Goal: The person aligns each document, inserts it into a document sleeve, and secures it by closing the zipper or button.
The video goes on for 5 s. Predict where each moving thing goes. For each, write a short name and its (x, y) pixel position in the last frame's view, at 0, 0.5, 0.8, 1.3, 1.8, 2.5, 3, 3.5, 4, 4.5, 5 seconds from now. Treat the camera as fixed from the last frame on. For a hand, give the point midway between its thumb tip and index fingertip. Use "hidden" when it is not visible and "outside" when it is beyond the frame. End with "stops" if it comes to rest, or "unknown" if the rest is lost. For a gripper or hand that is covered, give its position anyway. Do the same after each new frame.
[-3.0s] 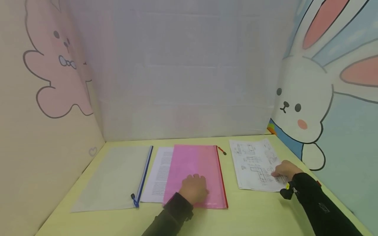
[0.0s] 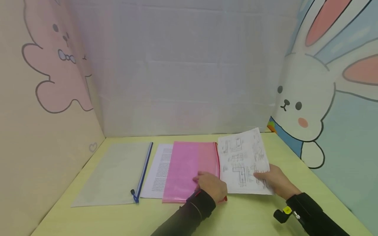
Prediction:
white sheet with technical drawings: (243, 163) (243, 169) (239, 171) (232, 171) (227, 170) (226, 171) (222, 170) (216, 170) (215, 170) (214, 169) (209, 170)
right hand: (255, 170) (256, 175) (251, 177) (244, 177) (240, 176) (249, 175) (243, 175) (236, 176) (237, 176) (237, 175) (231, 175)

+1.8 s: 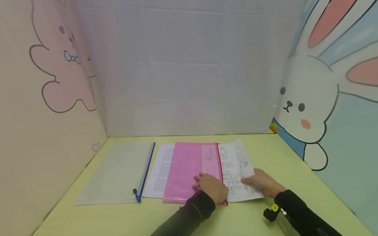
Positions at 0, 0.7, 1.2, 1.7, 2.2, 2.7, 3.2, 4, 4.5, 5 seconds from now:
white sheet with technical drawings: (229, 171) (228, 171) (224, 171) (218, 170) (217, 171) (216, 170) (210, 170) (205, 171) (204, 170) (201, 170)
right hand: (241, 177) (250, 176) (245, 175) (238, 177) (239, 177) (239, 176) (233, 176) (229, 178) (228, 178) (223, 175)

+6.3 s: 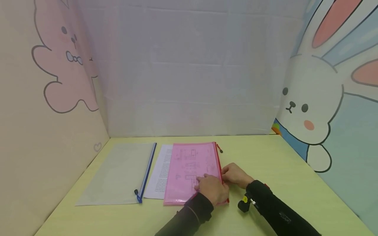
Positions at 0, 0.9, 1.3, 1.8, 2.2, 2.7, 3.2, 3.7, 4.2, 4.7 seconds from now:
pink zip document sleeve: (194, 172) (197, 171) (203, 170) (209, 171) stops
white sheet with technical drawings: (196, 172) (198, 171) (203, 170) (210, 171) stops
left hand: (216, 181) (216, 188) (214, 191) (212, 194) (212, 193) (212, 193) (213, 193) (207, 188) stops
right hand: (220, 179) (232, 171) (244, 164) (250, 164) (253, 167) (258, 167) (256, 171) stops

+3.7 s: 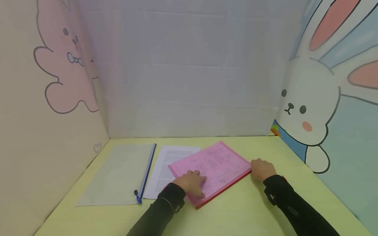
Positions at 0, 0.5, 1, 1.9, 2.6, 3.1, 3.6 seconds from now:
right hand: (254, 171) (256, 172) (256, 173) (252, 175) (252, 176) (248, 178) (248, 177)

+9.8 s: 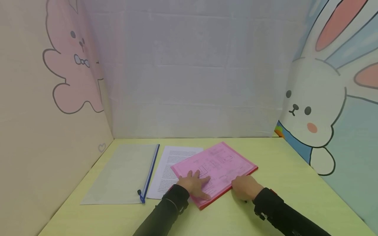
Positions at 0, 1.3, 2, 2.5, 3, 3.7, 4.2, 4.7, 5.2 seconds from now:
right hand: (237, 191) (233, 194) (229, 198) (228, 198) (224, 201) (223, 203) (220, 205) stops

